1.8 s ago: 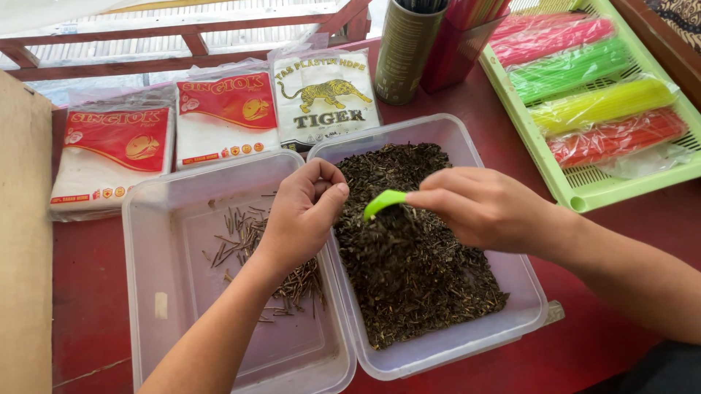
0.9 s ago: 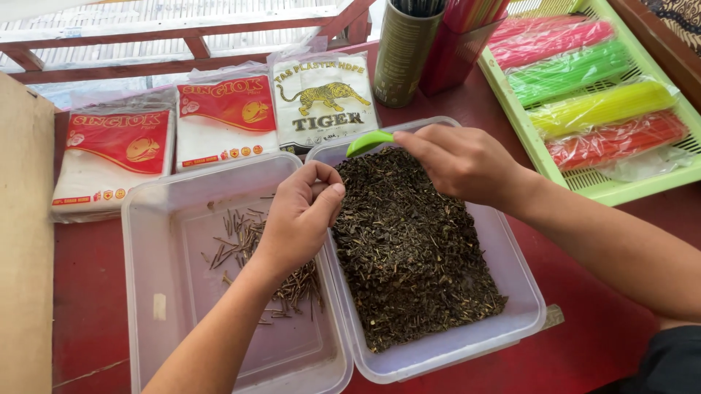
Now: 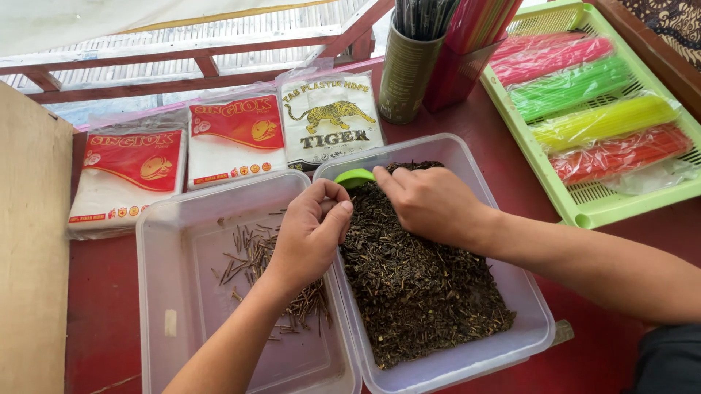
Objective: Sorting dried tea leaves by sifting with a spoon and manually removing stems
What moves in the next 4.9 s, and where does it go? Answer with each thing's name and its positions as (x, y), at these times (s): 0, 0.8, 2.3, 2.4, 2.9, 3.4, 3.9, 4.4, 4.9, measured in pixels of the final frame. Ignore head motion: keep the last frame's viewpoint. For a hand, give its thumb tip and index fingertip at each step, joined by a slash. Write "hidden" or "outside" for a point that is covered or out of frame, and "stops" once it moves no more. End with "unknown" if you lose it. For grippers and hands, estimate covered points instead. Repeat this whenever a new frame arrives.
green plastic spoon: (357, 176) (375, 216) (445, 209) (445, 205) (434, 189) (385, 184) (410, 186) (410, 188) (418, 184)
thin brown tea stem: hidden hidden hidden hidden hidden hidden hidden (352, 239) (321, 249)
left hand: (348, 203)/(353, 208) (346, 201)/(351, 206) (349, 203)/(352, 207) (348, 203)/(353, 207) (341, 196)/(348, 207) (334, 194)/(347, 203) (345, 199)/(352, 207) (347, 203)/(356, 210) (307, 252)/(302, 260)
right hand: (400, 194)/(374, 170) (394, 205)/(393, 212) (486, 203)/(481, 201) (484, 198)/(481, 194) (448, 184)/(439, 175) (411, 190)/(396, 185) (448, 189)/(435, 179) (447, 190)/(433, 181) (462, 191)/(446, 179)

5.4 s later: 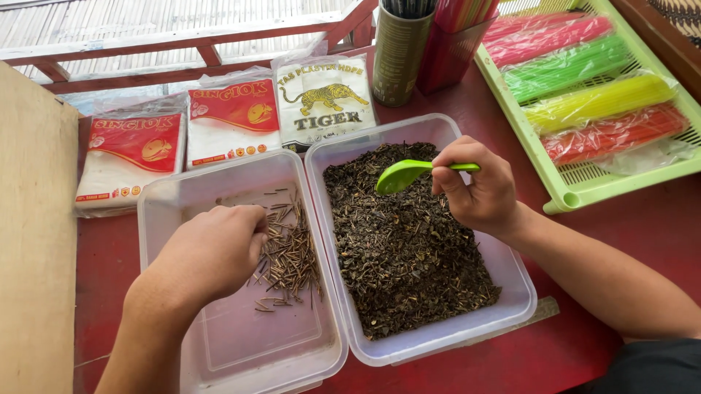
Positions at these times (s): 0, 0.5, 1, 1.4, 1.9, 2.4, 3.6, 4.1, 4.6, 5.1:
green plastic spoon: (410, 172) (392, 150) (366, 175) (379, 186) (427, 197) (435, 189) (398, 185) (439, 171) (438, 179) (404, 185)
left hand: (256, 238)/(254, 251) (286, 222)/(282, 230) (330, 217)/(326, 215) (331, 218)/(328, 218) (334, 217)/(329, 216) (333, 216)/(332, 214) (373, 232)/(376, 227) (373, 215)/(367, 220) (363, 208)/(355, 216) (373, 205)/(362, 207)
right hand: (434, 168)/(433, 164) (433, 166)/(415, 149) (399, 185)/(379, 174) (408, 181)/(391, 179) (479, 204)/(451, 190) (490, 217)/(467, 195) (438, 187)/(422, 177) (450, 147)/(449, 151) (453, 133)/(445, 148) (427, 136)/(417, 155)

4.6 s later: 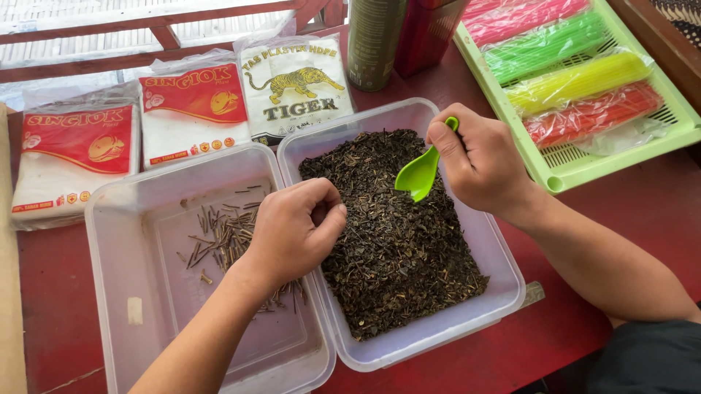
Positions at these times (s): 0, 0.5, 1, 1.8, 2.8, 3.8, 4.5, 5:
green plastic spoon: (422, 171) (387, 179) (383, 175) (402, 131) (368, 142) (345, 146) (360, 168) (404, 176)
left hand: (343, 205)/(335, 214) (354, 202)/(342, 204) (346, 204)/(343, 214) (326, 190)/(328, 195) (322, 183)/(323, 187) stops
right hand: (436, 120)/(428, 136) (410, 125)/(399, 145) (403, 132)/(391, 146) (416, 146)/(415, 132) (379, 130)/(379, 140) (377, 168)/(360, 151) (391, 176)/(375, 169) (441, 173)/(430, 164)

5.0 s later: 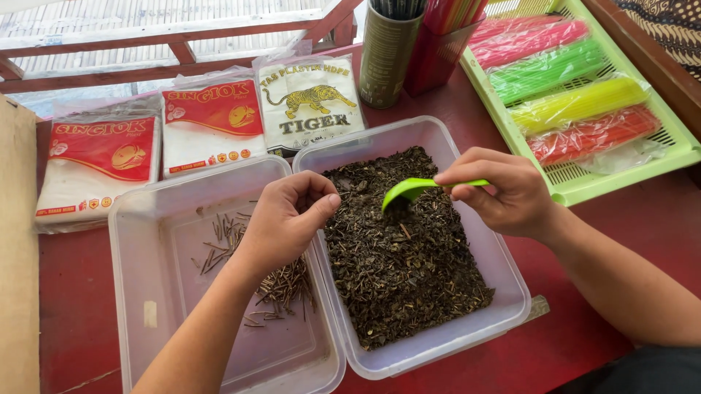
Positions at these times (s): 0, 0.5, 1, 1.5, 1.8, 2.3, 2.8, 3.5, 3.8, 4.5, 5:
green plastic spoon: (414, 189) (412, 182) (421, 148) (405, 143) (395, 157) (399, 160) (405, 160) (404, 159) (406, 162) (407, 151) (410, 150)
thin brown tea stem: hidden hidden hidden hidden hidden hidden hidden hidden hidden (340, 207) (298, 206)
left hand: (338, 197)/(336, 201) (339, 196)/(336, 202) (343, 207)/(339, 204) (340, 201)/(342, 204) (340, 208)/(340, 203) (339, 205)/(341, 204) (336, 203)/(341, 201) (328, 197)/(337, 195) (325, 194)/(336, 193) (339, 210)/(342, 202) (286, 209)/(289, 219)
right hand: (450, 187)/(439, 179) (448, 195)/(438, 182) (467, 147)/(450, 143) (433, 156)/(425, 145) (424, 194)/(410, 184) (425, 180)/(412, 169) (435, 177)/(424, 165) (450, 176)/(430, 160) (453, 177)/(429, 160) (452, 172)/(434, 153) (453, 168)/(436, 153)

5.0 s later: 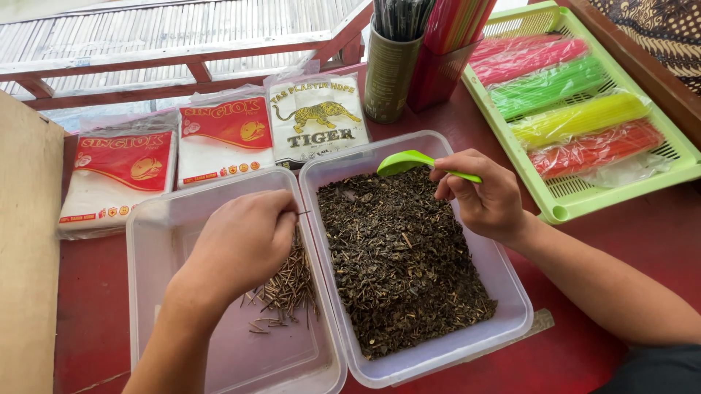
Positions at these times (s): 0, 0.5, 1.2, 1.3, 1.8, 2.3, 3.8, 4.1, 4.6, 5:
green plastic spoon: (409, 161) (431, 183) (426, 177) (425, 176) (427, 172) (417, 167) (420, 177) (416, 153) (406, 165) (414, 187)
light brown tea stem: (406, 241) (406, 241) (403, 236) (402, 235) (400, 232) (348, 228) hidden hidden hidden hidden
left hand: (290, 216)/(293, 226) (317, 206)/(312, 200) (403, 244)/(401, 244) (402, 245)/(398, 246) (397, 234)/(393, 231) (343, 224)/(347, 228) (324, 208)/(334, 214) (327, 208)/(330, 226) (275, 227)/(264, 238) (310, 215)/(288, 220)
right hand: (450, 177)/(435, 164) (458, 187)/(454, 179) (454, 187)/(443, 175) (453, 187)/(443, 175) (454, 187)/(443, 175) (463, 182)/(440, 169) (470, 185)/(453, 179) (454, 163)/(439, 149) (419, 180)/(411, 168) (441, 193)/(428, 186)

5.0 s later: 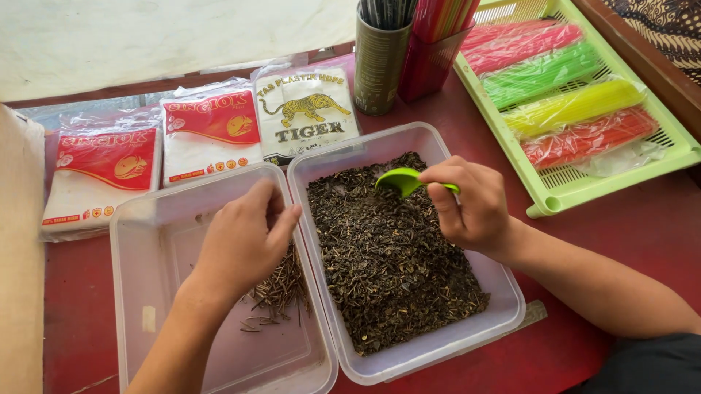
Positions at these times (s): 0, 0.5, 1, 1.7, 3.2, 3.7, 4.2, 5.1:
green plastic spoon: (403, 181) (385, 204) (394, 224) (410, 186) (374, 265) (391, 199) (397, 200) (388, 179)
left hand: (298, 211)/(277, 217) (313, 225)/(300, 221) (312, 222)/(300, 225) stops
right hand: (431, 186)/(418, 179) (410, 228)/(390, 212) (425, 221)/(406, 217) (455, 203)/(439, 187) (401, 249)/(386, 250) (418, 182)/(408, 183) (414, 192)/(418, 187) (410, 188)/(399, 178)

